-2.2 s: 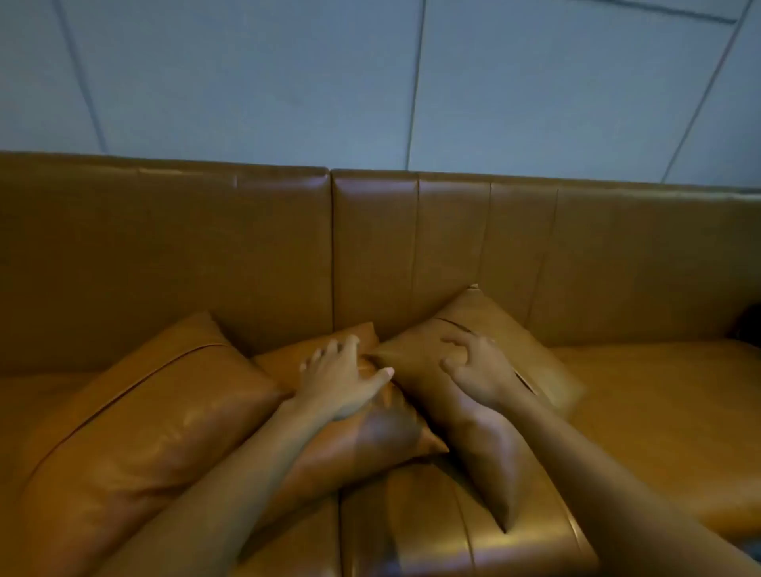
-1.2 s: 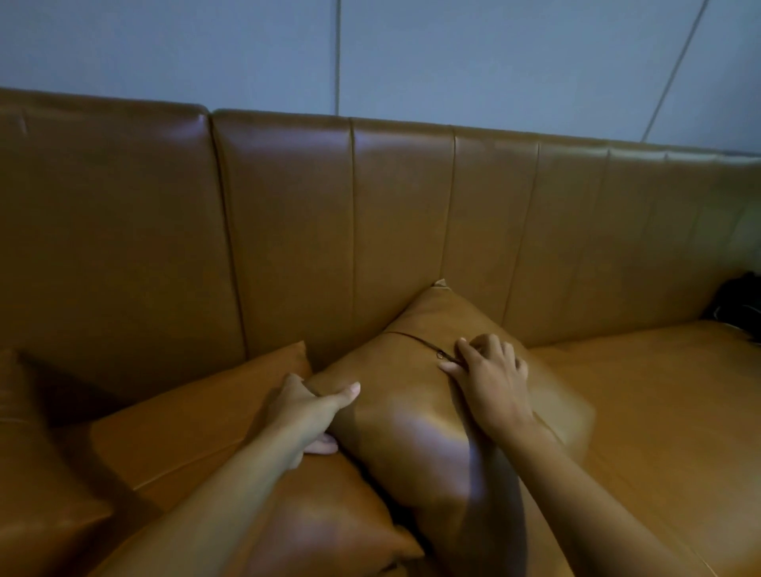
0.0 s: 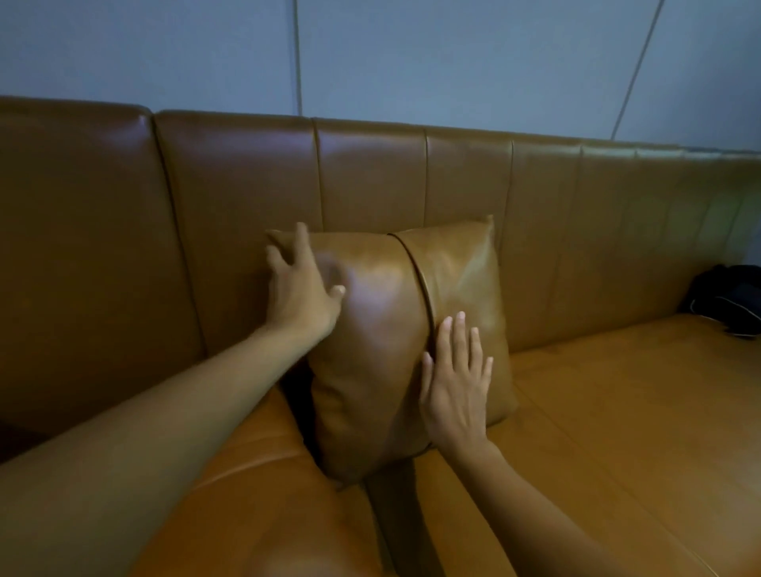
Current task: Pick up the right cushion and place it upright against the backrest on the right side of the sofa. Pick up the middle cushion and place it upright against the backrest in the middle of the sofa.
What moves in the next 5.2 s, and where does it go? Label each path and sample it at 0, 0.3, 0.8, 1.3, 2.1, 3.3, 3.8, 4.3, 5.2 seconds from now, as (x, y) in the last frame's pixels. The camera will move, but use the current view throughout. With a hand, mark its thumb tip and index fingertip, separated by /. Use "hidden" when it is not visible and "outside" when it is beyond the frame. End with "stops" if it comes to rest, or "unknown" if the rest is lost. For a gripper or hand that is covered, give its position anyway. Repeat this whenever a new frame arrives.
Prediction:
olive-brown leather cushion: (407, 345) (399, 339) (396, 340) (382, 342) stops
tan leather cushion: (238, 506) (238, 506) (238, 506) (238, 506) (171, 558) (58, 481) (110, 377) (127, 376) (147, 373)
left hand: (342, 285)/(303, 222) (374, 388)/(367, 303) (371, 385)/(362, 304) (248, 406)/(224, 320) (68, 519)/(22, 489) outside unknown
right hand: (429, 351)/(448, 321) (360, 406)/(403, 347) (353, 410)/(400, 348) (245, 407)/(282, 345) (215, 431)/(256, 414) outside outside/(34, 250) (30, 324)/(50, 255) (139, 371)/(143, 309)

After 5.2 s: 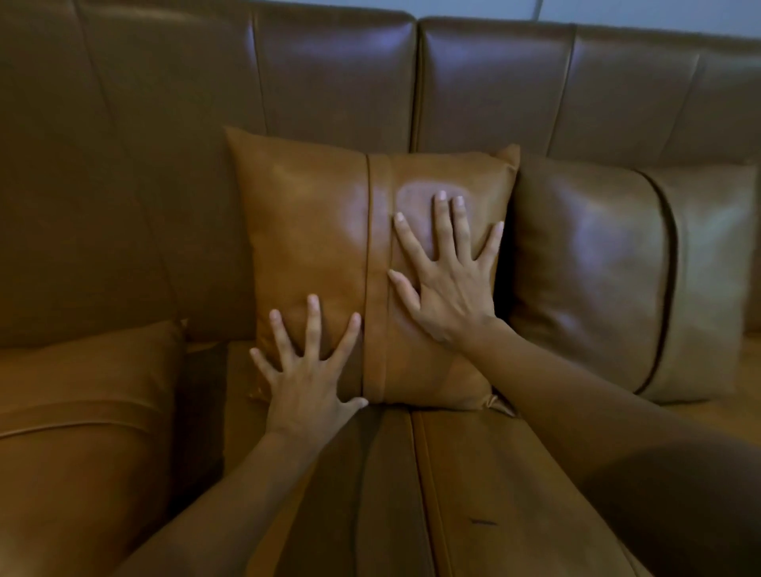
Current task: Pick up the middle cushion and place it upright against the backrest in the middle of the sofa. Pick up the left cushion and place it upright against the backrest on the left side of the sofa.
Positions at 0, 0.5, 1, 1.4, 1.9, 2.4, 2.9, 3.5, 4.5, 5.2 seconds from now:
tan leather cushion: (77, 458) (77, 458) (77, 458) (77, 458) (77, 458) (77, 458) (77, 458) outside (5, 260) (61, 283)
left hand: (374, 414)/(352, 315) (365, 381)/(297, 299) (381, 363)/(296, 293) (378, 376)/(342, 282) (349, 356)/(325, 269) (35, 417)/outside outside outside (149, 354)/(51, 398) (153, 363)/(54, 392)
right hand: (395, 269)/(405, 213) (489, 241)/(515, 192) (563, 258)/(619, 221) (484, 262)/(516, 202) (363, 297)/(388, 238) (15, 399)/(85, 313) outside (4, 411)/(174, 382) outside (47, 225)/(28, 163)

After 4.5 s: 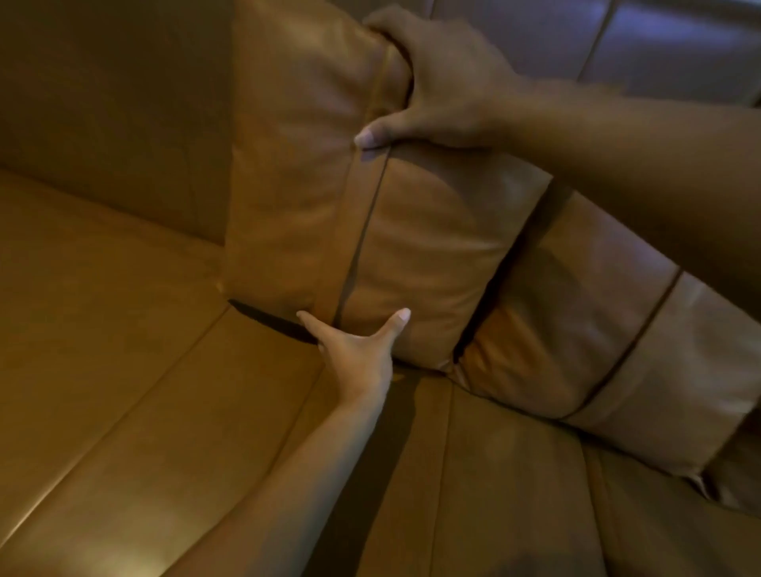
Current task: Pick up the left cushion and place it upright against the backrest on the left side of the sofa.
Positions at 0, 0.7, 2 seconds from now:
tan leather cushion: (369, 190) (365, 218) (385, 218)
left hand: (411, 306)/(301, 311) (386, 311)/(291, 304) (455, 335)/(431, 250)
right hand: (353, 136)/(370, 38) (365, 162)/(367, 101) (501, 245)/(493, 193)

